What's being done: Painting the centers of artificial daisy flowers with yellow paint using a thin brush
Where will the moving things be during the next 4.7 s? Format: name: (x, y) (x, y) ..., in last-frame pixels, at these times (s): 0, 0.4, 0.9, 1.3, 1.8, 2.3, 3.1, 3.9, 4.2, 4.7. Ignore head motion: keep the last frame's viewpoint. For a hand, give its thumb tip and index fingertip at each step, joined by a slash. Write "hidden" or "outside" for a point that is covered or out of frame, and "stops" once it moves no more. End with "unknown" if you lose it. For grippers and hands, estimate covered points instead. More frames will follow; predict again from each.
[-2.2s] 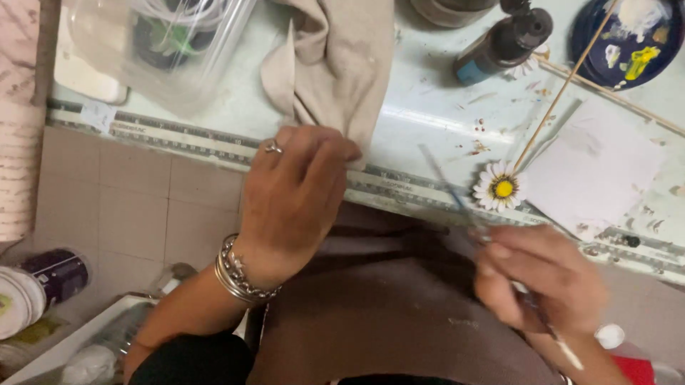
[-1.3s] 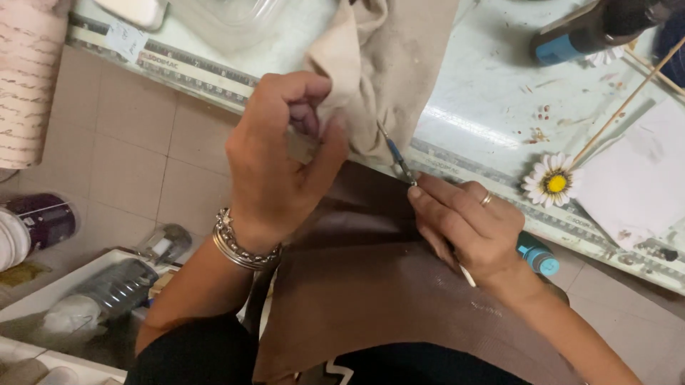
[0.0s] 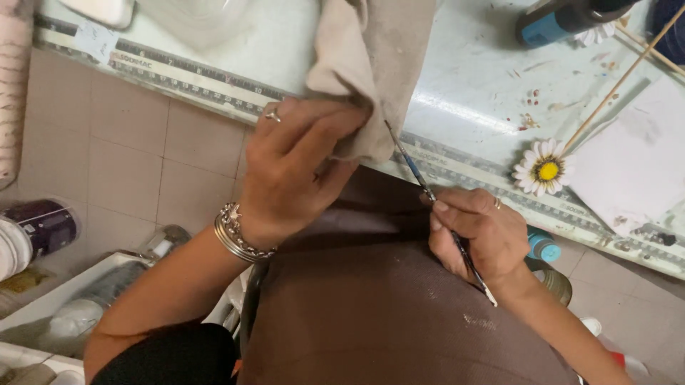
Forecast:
thin paintbrush: (439, 212) (459, 218) (499, 214) (528, 206) (533, 206) (537, 205) (541, 205) (539, 205) (540, 207) (533, 209)
beige cloth rag: (375, 53) (390, 44) (385, 38) outside stops
left hand: (359, 139)/(361, 116) (386, 140)/(392, 120) (354, 123)/(367, 114) (402, 167)/(400, 148) (428, 160)/(422, 173) (427, 168)/(426, 166) (427, 162)/(424, 168) (425, 142)/(423, 153) (443, 158)/(444, 162) (440, 154)/(439, 165)
right hand: (437, 214)/(443, 212) (451, 208)/(455, 225) (506, 222)/(515, 215) (545, 215)/(550, 211) (548, 214)/(554, 213) (553, 213)/(557, 211) (558, 211)/(560, 210) (553, 219)/(563, 215) (552, 221)/(560, 213) (545, 225)/(552, 215)

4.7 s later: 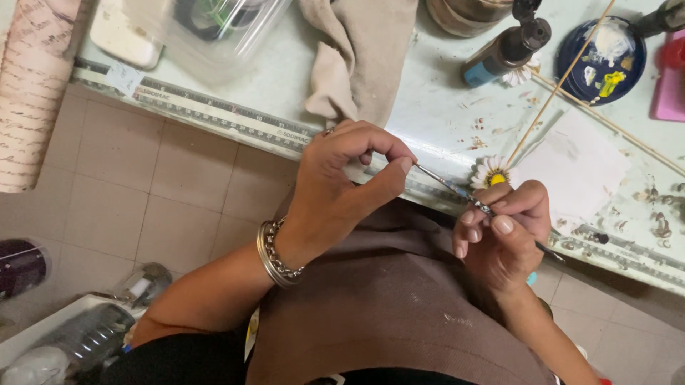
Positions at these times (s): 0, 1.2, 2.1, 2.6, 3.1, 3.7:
thin paintbrush: (488, 211) (681, 172) hidden hidden outside outside
dark paint bottle with blue label: (503, 55) (503, 55) (499, 62) hidden hidden (649, 4)
left hand: (408, 161)/(408, 169) (531, 114)/(523, 105) (501, 86)/(479, 69) unknown
right hand: (498, 222)/(503, 215) (668, 176)/(680, 169) unknown

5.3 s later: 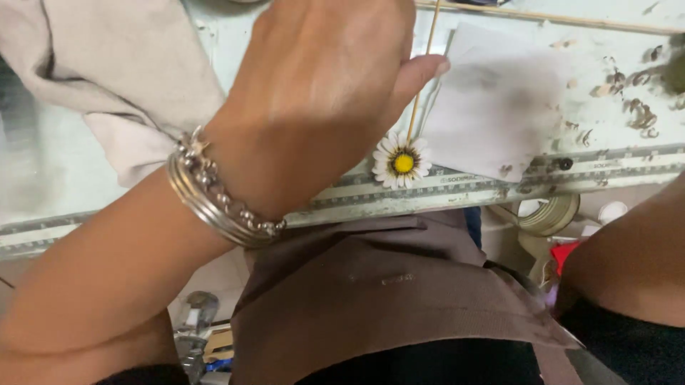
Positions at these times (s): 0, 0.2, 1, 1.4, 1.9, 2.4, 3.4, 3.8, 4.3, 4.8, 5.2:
thin paintbrush: hidden (655, 171) outside (561, 245) (521, 247) (511, 246) (504, 249) (509, 249) (508, 249) (520, 247) (540, 241)
artificial daisy on a wooden stick: (402, 161) (402, 161) (530, 145) (446, 106) (434, 105) (436, 106) (439, 106) stops
left hand: (439, 57)/(383, 33) (444, 96)/(381, 104) (476, 104)/(447, 105) (404, 59)/(378, 53) (405, 78)/(376, 51) (405, 80)/(386, 60) (404, 79)/(381, 60) (406, 79)/(386, 59) stops

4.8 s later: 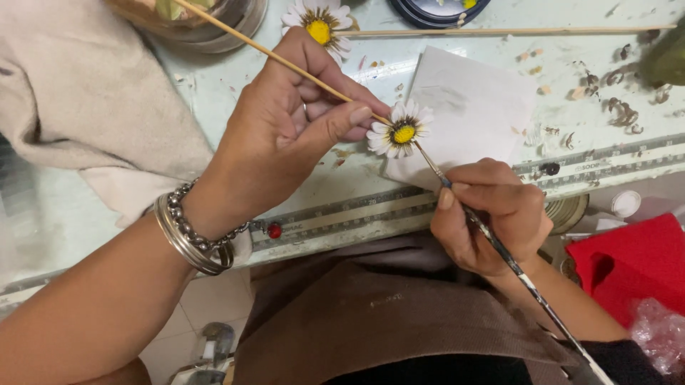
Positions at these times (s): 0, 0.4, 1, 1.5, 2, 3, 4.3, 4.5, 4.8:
thin paintbrush: (507, 257) (523, 250) (600, 199) (567, 189) (568, 211) (564, 173) hidden hidden outside
artificial daisy on a wooden stick: (401, 133) (402, 134) (376, 186) (368, 159) (281, 96) (331, 105) (348, 120) stops
left hand: (366, 110)/(342, 91) (366, 110)/(343, 89) (365, 141)/(365, 129) (345, 108)/(343, 99) (171, 58)/(150, 49) (267, 52)/(255, 34) (316, 79)/(306, 68) (314, 74)/(303, 64) (322, 75)/(306, 63)
right hand: (443, 193)/(456, 190) (456, 184)/(476, 185) (558, 175)/(584, 156) (500, 151)/(508, 150) (512, 162)/(523, 158) (495, 145)/(505, 147) unknown

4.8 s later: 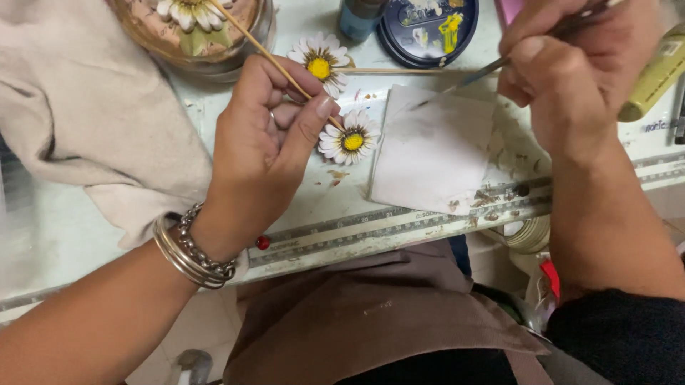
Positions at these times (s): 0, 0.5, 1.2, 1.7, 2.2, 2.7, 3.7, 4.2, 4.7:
thin paintbrush: (535, 45) (508, 40) (541, 7) (521, 9) (500, 177) (491, 182) (562, 87) (542, 83) (544, 81)
right hand: (540, 36)/(537, 47) (491, 46)/(480, 60) outside/(602, 36) outside/(595, 46) (460, 168)/(465, 171) (444, 169)/(452, 163) (531, 78)/(511, 118) (508, 56)/(518, 63) (513, 55)/(529, 60)

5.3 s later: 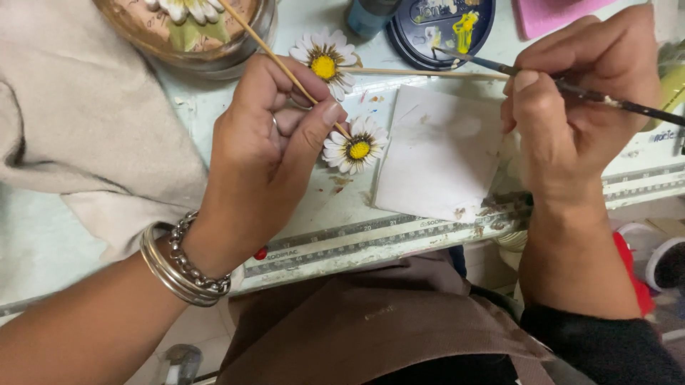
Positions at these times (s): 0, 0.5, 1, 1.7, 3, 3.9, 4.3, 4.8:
thin paintbrush: (567, 88) (590, 112) (506, 213) (503, 209) (501, 211) (502, 208) (508, 205) (513, 207)
right hand: (535, 58)/(546, 67) (580, 102)/(556, 125) (461, 187)/(462, 182) (451, 188)/(462, 180) (447, 189)/(448, 189) (444, 186)/(461, 179) (458, 178)/(470, 174) (460, 183)/(474, 177)

